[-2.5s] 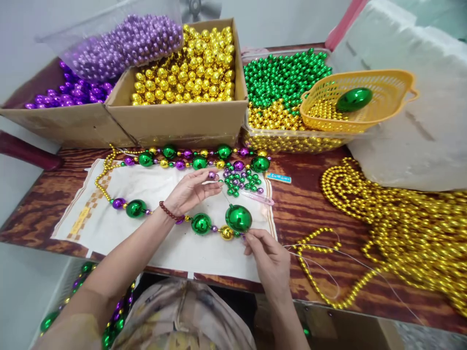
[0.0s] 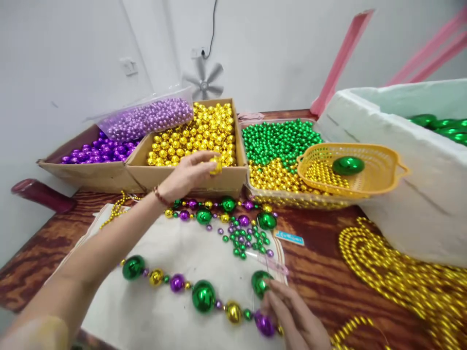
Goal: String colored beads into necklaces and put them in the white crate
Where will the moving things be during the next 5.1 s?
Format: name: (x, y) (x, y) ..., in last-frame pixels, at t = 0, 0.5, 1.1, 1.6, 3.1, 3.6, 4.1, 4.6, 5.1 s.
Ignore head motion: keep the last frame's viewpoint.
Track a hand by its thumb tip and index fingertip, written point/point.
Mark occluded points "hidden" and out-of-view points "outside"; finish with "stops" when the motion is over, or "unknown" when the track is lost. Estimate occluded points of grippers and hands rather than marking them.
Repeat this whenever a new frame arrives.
long beading needle: (266, 269) (251, 300) (249, 289) (250, 293) (245, 293) (241, 284) (240, 286) (241, 286) (243, 283)
large green bead: (262, 284) (253, 305) (254, 307) (257, 307) (261, 307) (255, 306) (250, 307) (249, 305) (244, 303)
large gold bead: (216, 165) (224, 224) (229, 236) (233, 246) (224, 238) (224, 242) (225, 242) (227, 245) (241, 264)
left hand: (216, 163)/(219, 156) (218, 212)/(227, 221) (229, 232)/(232, 224) (230, 242)/(235, 232) (224, 235)/(227, 223) (222, 236)/(229, 230) (222, 234)/(229, 232) (227, 242)/(231, 232) (238, 254)/(244, 251)
right hand: (269, 293)/(262, 284) (265, 326)/(255, 321) (262, 322)/(252, 313) (260, 319)/(248, 311) (256, 317)/(247, 314) (252, 313)/(243, 312) (247, 312)/(240, 315) (249, 316)/(241, 315) (249, 307)/(242, 305)

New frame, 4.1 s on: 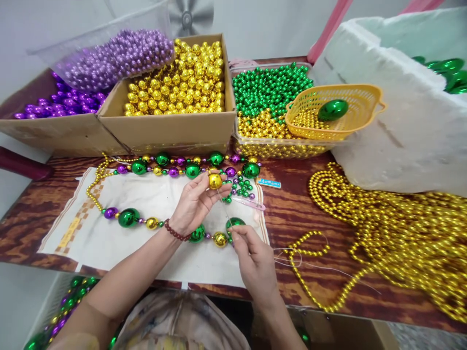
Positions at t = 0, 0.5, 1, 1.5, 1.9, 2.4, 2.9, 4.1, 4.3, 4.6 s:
long beading needle: (228, 216) (228, 216) (230, 214) (264, 189) (258, 199) (234, 203) (227, 199) hidden hidden hidden
large green bead: (236, 228) (235, 227) (231, 226) (240, 226) (246, 230) (238, 230) (237, 230) hidden hidden hidden
large gold bead: (215, 181) (216, 182) (229, 196) (264, 208) (259, 217) (241, 218) (236, 218) hidden hidden hidden
left hand: (212, 174)/(218, 173) (216, 177)/(220, 172) (226, 187)/(231, 187) (223, 192)/(225, 194) (231, 198)/(230, 199) (215, 168)/(220, 168) (213, 169)/(217, 164) (88, 84)/(95, 83) (82, 91)/(87, 92) (111, 105)/(107, 101)
right hand: (233, 232)/(227, 235) (235, 233)/(228, 235) (235, 228)/(229, 229) (262, 227)/(258, 223) (259, 230)/(254, 231) (247, 233)/(242, 234) (241, 233)/(237, 234) unknown

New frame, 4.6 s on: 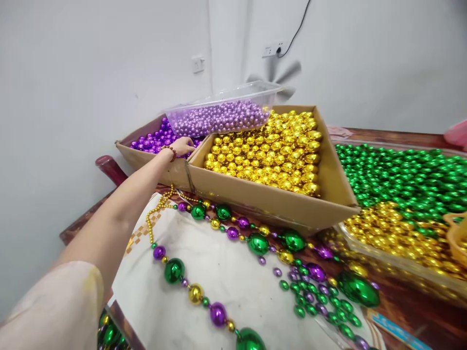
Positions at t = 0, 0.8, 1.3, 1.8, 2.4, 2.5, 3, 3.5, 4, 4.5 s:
long beading needle: hidden (320, 324) (313, 327) (304, 323) (314, 321) (316, 324) (353, 307) outside hidden hidden
small green bead: hidden outside outside outside (325, 347) (328, 349) outside hidden hidden hidden
large purple bead: hidden (301, 278) (296, 275) (298, 277) (341, 323) (347, 331) (358, 321) outside outside outside
left hand: (195, 150)/(193, 147) (299, 270)/(301, 253) (291, 262)/(299, 260) (288, 257)/(294, 267) (345, 322)/(328, 293) (358, 337)/(339, 306) (358, 305)/(372, 312) outside unknown

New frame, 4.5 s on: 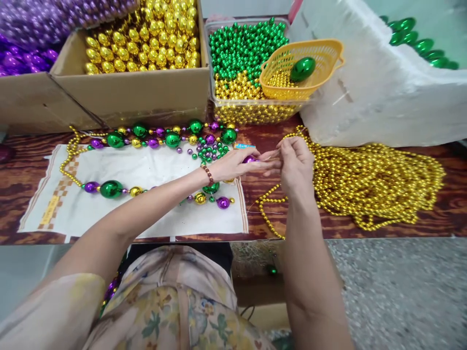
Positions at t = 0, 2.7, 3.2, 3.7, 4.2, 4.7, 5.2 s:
long beading needle: (321, 115) hidden hidden (179, 142) (186, 159) (179, 160) (182, 167)
large purple bead: (250, 160) hidden (209, 181) stops
left hand: (267, 164)/(264, 159) (223, 176)/(219, 179) (200, 171)/(202, 174) (135, 134)/(140, 136) (139, 70)/(143, 71) (150, 58)/(154, 58) (235, 81)/(237, 90)

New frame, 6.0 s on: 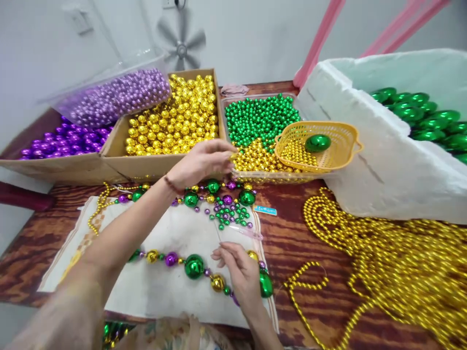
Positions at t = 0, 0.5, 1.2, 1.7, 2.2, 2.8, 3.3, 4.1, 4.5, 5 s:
long beading needle: (217, 234) (210, 219) (216, 222) (207, 231) (210, 231) (203, 227) (199, 224) (197, 221) (201, 227) (197, 237)
small gold bead: (233, 156) (189, 185) (214, 212) (214, 239) (215, 239) (208, 237) (204, 238) (200, 229) (203, 233) (208, 238)
large green bead: (317, 143) (317, 143) (317, 143) (327, 141) (320, 124) (179, 184) (177, 186) (192, 212) (203, 233) (208, 244)
left hand: (232, 154)/(240, 154) (189, 184)/(193, 180) (214, 193)/(211, 172) (327, 146)/(330, 136) (330, 138)/(340, 113) (169, 176)/(181, 180) (167, 177)/(177, 175) (188, 214)/(194, 195) (193, 220)/(203, 203) (216, 209)/(217, 211)
right hand: (223, 249)/(217, 245) (219, 240)/(212, 237) (226, 241)/(217, 241) (219, 244)/(212, 247) (220, 243)/(212, 248) (214, 248)/(209, 249) (209, 249)/(204, 248) (204, 239)/(198, 238) (212, 245)/(210, 250) (220, 255)/(216, 262)

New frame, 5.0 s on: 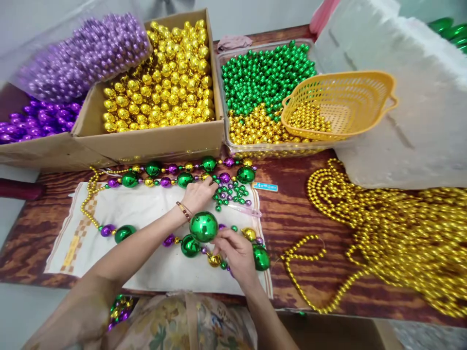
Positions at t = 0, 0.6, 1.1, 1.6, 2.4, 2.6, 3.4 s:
long beading needle: (192, 220) (191, 203) (180, 202) (181, 201) (165, 165) (130, 108) hidden
small gold bead: (202, 221) (209, 226) (199, 226) (195, 219) hidden hidden (210, 228)
large green bead: (204, 227) (197, 213) (183, 213) (182, 210) (163, 221) (171, 222) (194, 225)
small lilac bead: hidden (170, 182) (157, 184) (170, 199) hidden hidden hidden
left hand: (212, 189)/(214, 191) (168, 180)/(175, 178) (154, 182)/(162, 178) (168, 193)/(173, 193) (177, 208)/(185, 201) (193, 214)/(202, 214) (198, 212)/(199, 191)
right hand: (216, 237)/(213, 243) (212, 232)/(210, 237) (202, 231)/(201, 238) (198, 222)/(196, 225) (169, 198)/(172, 208) (133, 165)/(141, 178) (177, 96)/(187, 112)

